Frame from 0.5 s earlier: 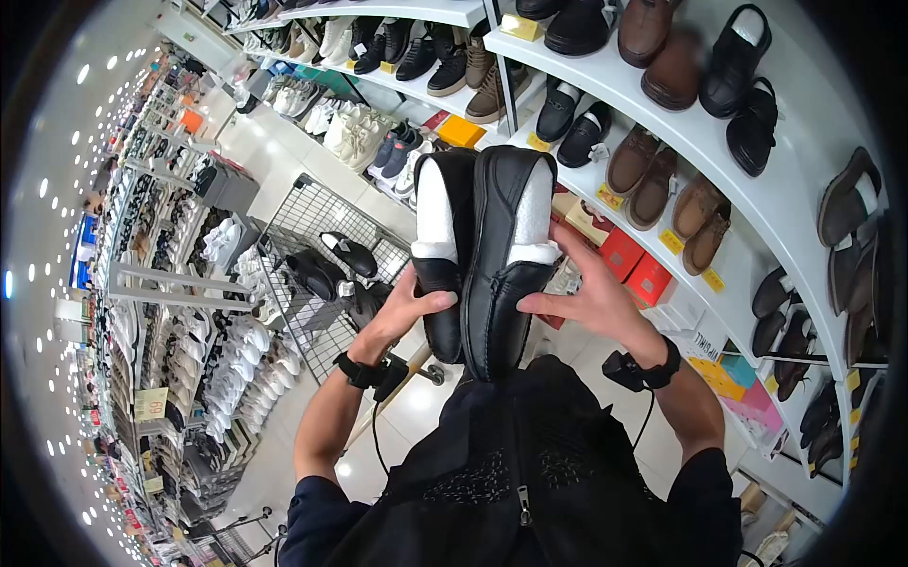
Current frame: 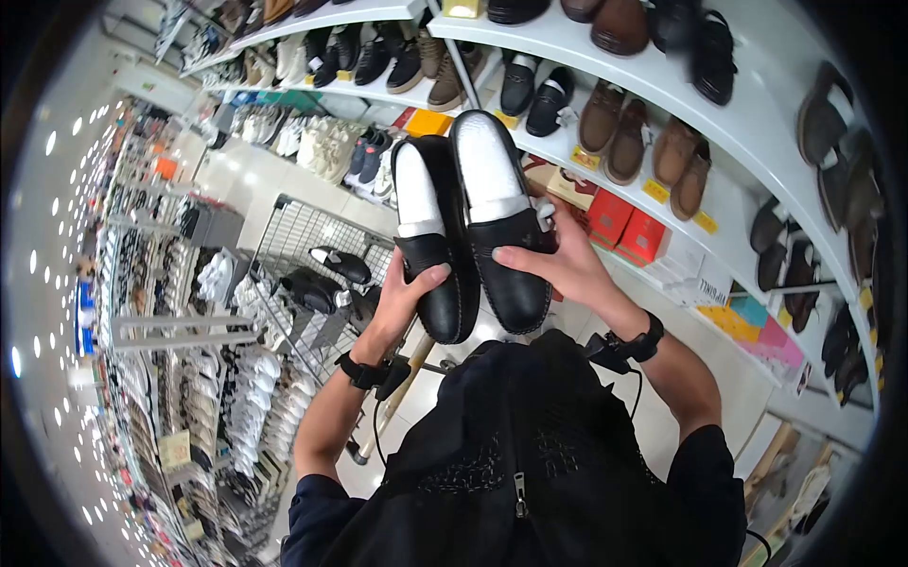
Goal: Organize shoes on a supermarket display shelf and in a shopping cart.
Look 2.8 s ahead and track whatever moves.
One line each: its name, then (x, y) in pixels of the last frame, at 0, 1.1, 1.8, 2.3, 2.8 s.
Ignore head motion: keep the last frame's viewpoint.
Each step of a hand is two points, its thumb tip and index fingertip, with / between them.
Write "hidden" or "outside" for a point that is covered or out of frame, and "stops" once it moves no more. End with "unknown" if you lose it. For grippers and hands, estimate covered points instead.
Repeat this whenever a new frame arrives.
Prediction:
black leather loafer with white stuffing: (434, 238) (497, 263) (473, 282) (527, 284) (672, 325)
black leather loafer with white stuffing and tag: (501, 223) (551, 288) (539, 294) (596, 302) (715, 331)
left hand: (442, 269)/(428, 242) (499, 299)/(481, 232) (460, 295)/(471, 256) (509, 311)/(504, 247) (675, 375)/(650, 289)
right hand: (501, 256)/(533, 181) (517, 325)/(615, 289) (528, 334)/(591, 283) (592, 339)/(628, 292) (708, 369)/(733, 311)

